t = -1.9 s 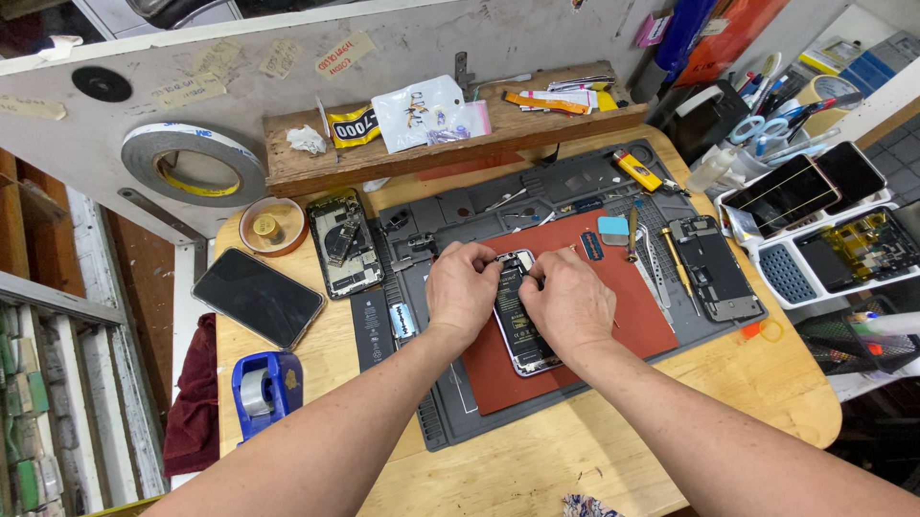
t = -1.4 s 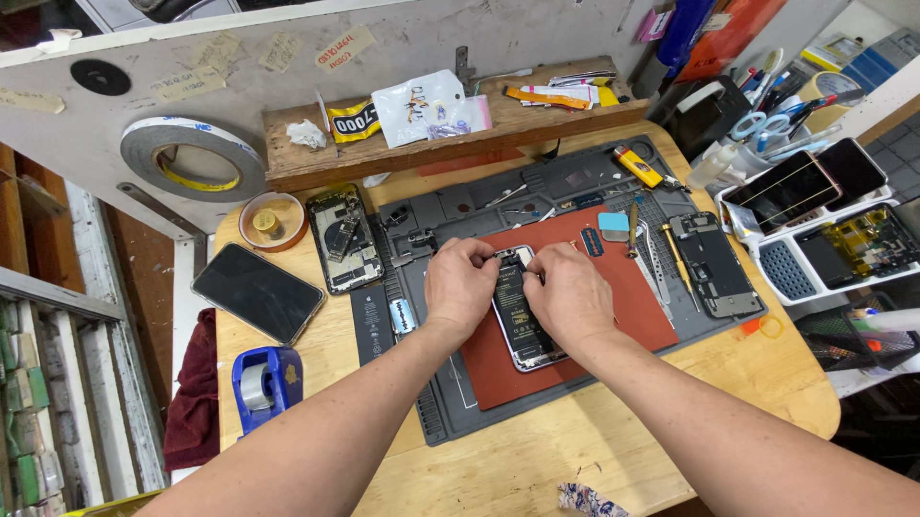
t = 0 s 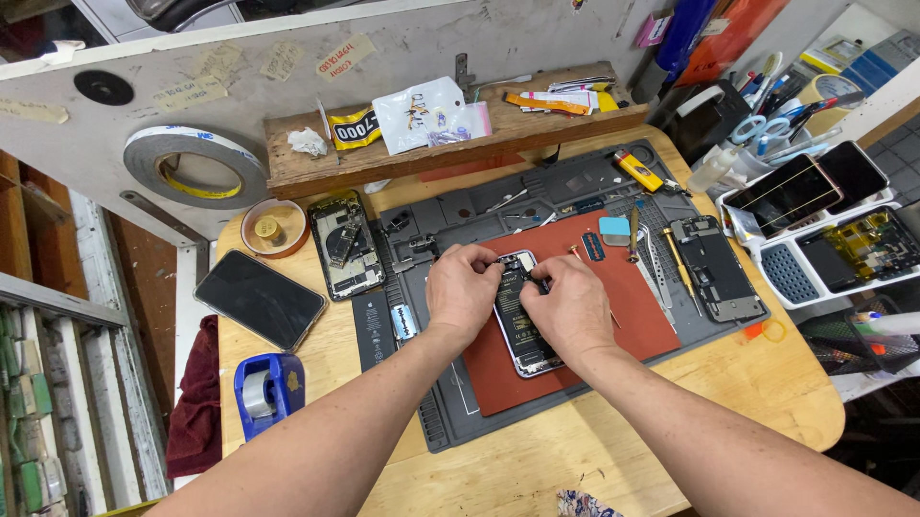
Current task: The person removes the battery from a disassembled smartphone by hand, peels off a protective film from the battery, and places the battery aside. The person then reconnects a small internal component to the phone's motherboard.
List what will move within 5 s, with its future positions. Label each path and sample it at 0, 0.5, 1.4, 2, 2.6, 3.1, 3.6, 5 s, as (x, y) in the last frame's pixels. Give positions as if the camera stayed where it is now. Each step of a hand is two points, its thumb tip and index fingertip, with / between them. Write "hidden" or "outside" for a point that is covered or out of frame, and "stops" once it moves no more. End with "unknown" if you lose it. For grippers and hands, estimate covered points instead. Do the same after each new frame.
right hand: (527, 284)/(537, 276) (526, 289)/(538, 275) (532, 290)/(540, 262) (536, 279)/(540, 260) (555, 279)/(554, 268) (547, 291)/(539, 277) (543, 309)/(532, 286) (529, 304)/(526, 280)

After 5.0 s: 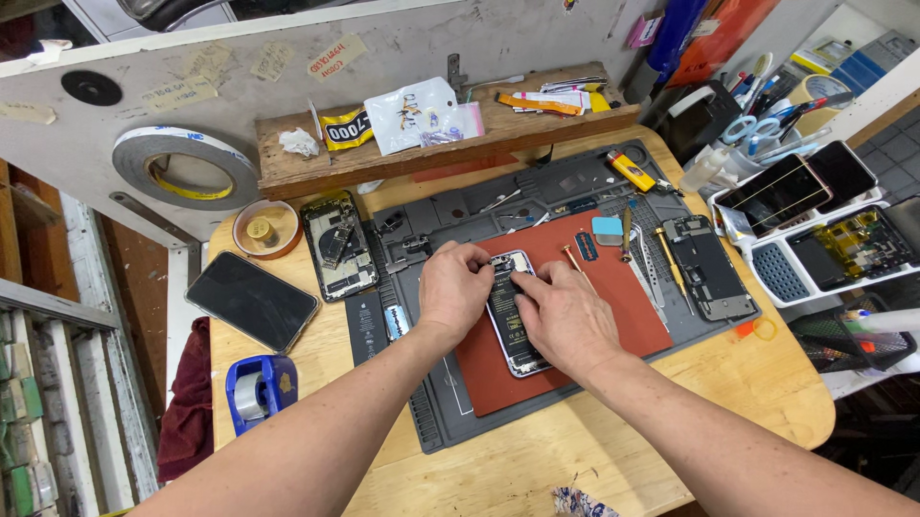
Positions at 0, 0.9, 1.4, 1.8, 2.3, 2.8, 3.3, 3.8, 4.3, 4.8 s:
right hand: (522, 302)/(519, 278) (538, 309)/(526, 282) (537, 300)/(527, 281) (551, 304)/(538, 278) (542, 311)/(528, 278) (538, 305)/(530, 288) (549, 300)/(538, 274) (543, 302)/(528, 283) (549, 304)/(537, 276) (544, 306)/(527, 281)

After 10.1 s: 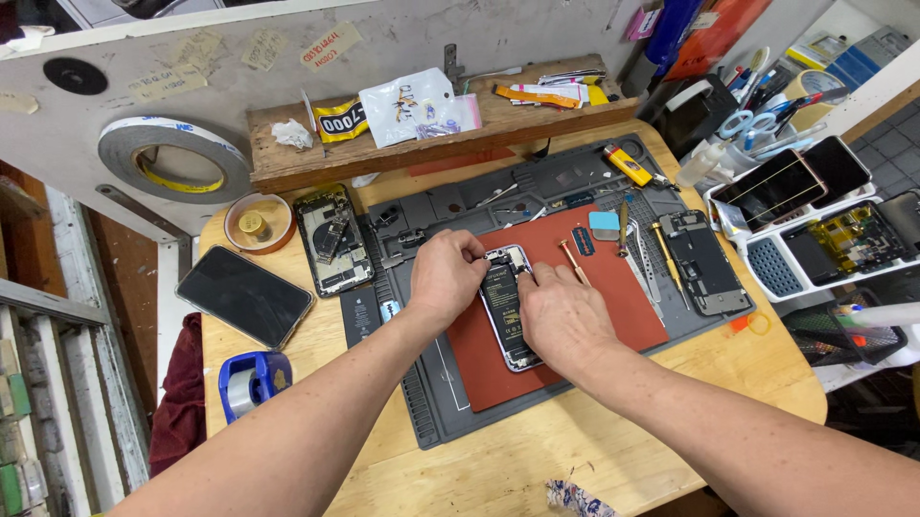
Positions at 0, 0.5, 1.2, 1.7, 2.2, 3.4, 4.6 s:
left hand: (484, 263)/(479, 257) (482, 261)/(476, 258) (477, 266)/(473, 265) (481, 276)/(476, 274) stops
right hand: (530, 303)/(532, 291) (530, 298)/(532, 266) (539, 267)/(539, 248) (522, 277)/(522, 256) (521, 257)/(524, 257) (531, 272)/(529, 272) (524, 262)/(526, 258)

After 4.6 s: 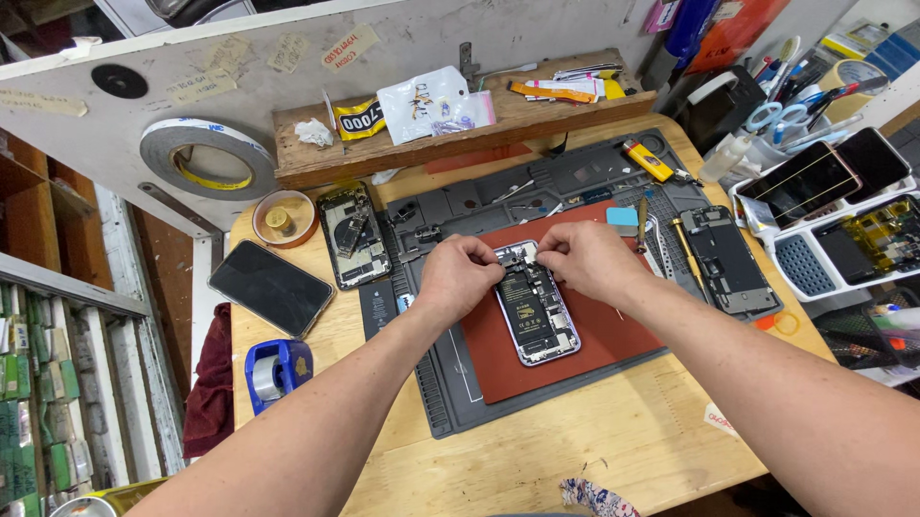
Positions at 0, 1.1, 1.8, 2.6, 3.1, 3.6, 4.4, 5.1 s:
right hand: (541, 260)/(543, 257) (537, 262)/(543, 260) (546, 265)/(547, 261) (531, 282)/(538, 261) (534, 277)/(540, 265) (535, 279)/(541, 269) (538, 270)/(540, 265) (539, 272)/(542, 266)

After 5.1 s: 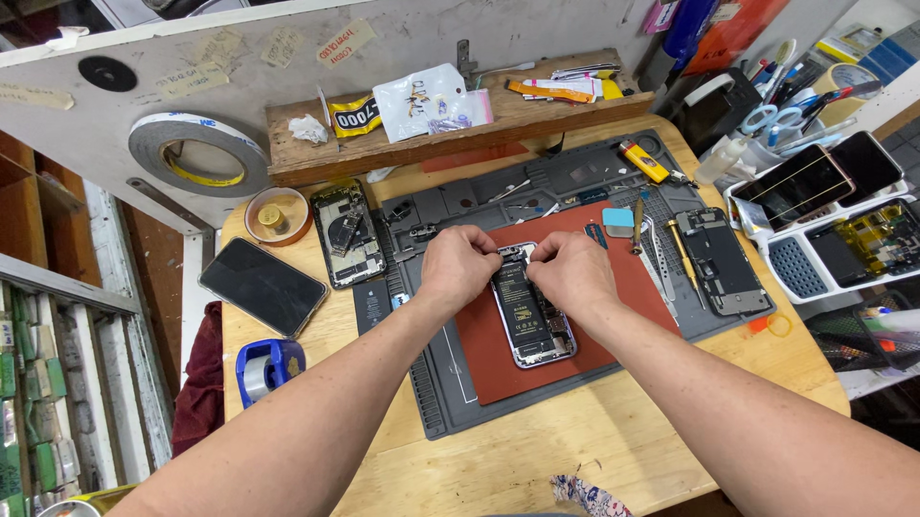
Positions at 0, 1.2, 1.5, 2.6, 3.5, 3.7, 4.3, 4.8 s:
small flex cable with metal bracket: (512, 257) (513, 257) (513, 259) (515, 257) (480, 295) (468, 319) stops
left hand: (496, 261)/(493, 256) (497, 261)/(494, 260) (497, 263)/(494, 260) (502, 261)/(496, 260) (469, 297)/(461, 299) (451, 321)/(446, 316) (526, 372)/(511, 358) (532, 376)/(510, 355)
right hand: (534, 271)/(538, 265) (545, 278)/(544, 259) (540, 278)/(540, 259) (532, 281)/(541, 266) (529, 291)/(519, 256) (539, 281)/(531, 248) (532, 329)/(508, 266) (522, 302)/(509, 263)

